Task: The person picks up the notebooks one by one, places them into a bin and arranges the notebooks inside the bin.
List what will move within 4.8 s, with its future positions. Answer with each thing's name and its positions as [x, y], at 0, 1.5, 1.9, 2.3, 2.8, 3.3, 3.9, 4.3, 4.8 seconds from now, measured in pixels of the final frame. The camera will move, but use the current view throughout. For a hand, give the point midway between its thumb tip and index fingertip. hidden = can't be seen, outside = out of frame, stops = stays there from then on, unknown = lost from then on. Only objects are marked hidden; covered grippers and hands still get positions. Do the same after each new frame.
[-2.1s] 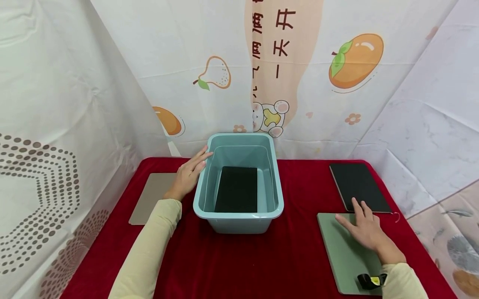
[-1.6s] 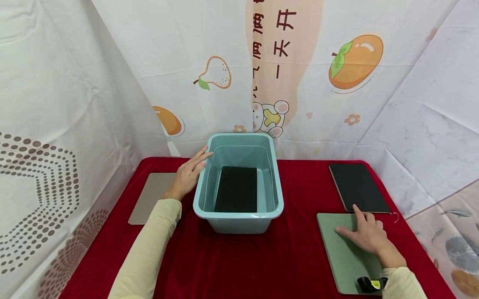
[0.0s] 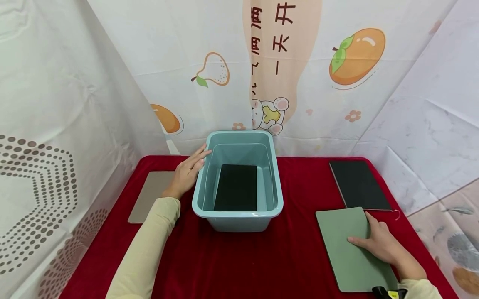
green notebook: [354, 248] [355, 246] [355, 245] [353, 240] [351, 234] [350, 224] [348, 213] [348, 205] [350, 198]
right hand: [360, 225] [364, 221] [366, 221] [365, 217] [362, 211] [363, 201] [361, 190] [363, 183] [364, 175]

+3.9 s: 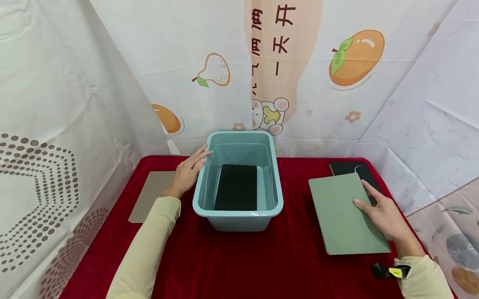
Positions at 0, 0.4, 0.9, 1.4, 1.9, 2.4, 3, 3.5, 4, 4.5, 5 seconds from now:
green notebook: [347, 213] [347, 205] [349, 198] [350, 190] [349, 184] [345, 177] [337, 170] [330, 163] [323, 156] [313, 150] [301, 146]
right hand: [360, 190] [362, 183] [364, 175] [365, 167] [364, 159] [359, 151] [353, 145] [345, 137] [337, 128] [326, 124] [311, 121]

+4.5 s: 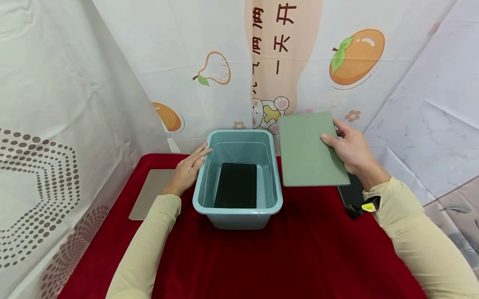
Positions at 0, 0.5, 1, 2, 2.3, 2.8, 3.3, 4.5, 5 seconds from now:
green notebook: [313, 149] [300, 145] [285, 146] [265, 148] [260, 149] [252, 149] [246, 152] [237, 161] [234, 165]
right hand: [326, 123] [311, 120] [296, 121] [276, 125] [272, 126] [265, 127] [258, 131] [251, 137] [251, 140]

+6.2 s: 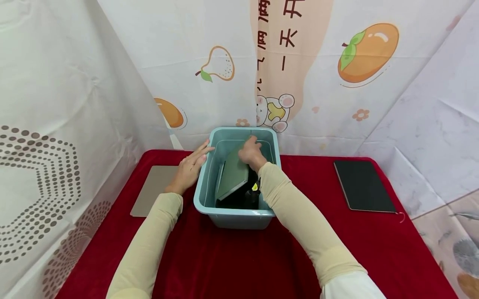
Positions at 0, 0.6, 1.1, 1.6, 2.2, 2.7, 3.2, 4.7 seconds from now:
green notebook: [234, 172] [233, 175] [233, 177] [235, 178] [237, 181] stops
right hand: [247, 143] [245, 147] [246, 151] [246, 155] [240, 156] [230, 151] [230, 145] [236, 130]

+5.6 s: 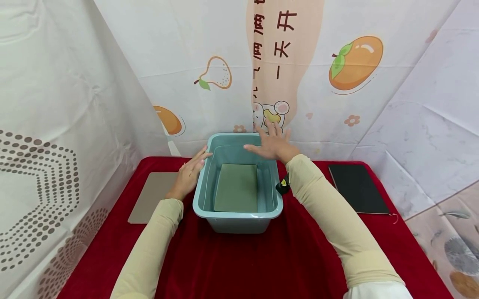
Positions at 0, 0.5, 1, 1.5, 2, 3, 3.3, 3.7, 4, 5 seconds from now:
right hand: [248, 134] [261, 135] [274, 133] [285, 139] [292, 149] [318, 168] [327, 171] [335, 176] [343, 181] [364, 188]

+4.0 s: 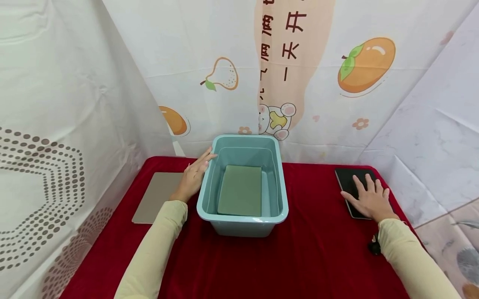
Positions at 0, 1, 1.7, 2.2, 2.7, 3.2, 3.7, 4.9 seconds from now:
black notebook: [362, 191] [362, 191] [364, 192] [364, 191] [365, 191] [365, 189] [366, 188] [369, 181]
right hand: [350, 185] [371, 193] [372, 194] [375, 193] [377, 192] [376, 187] [379, 183] [383, 176]

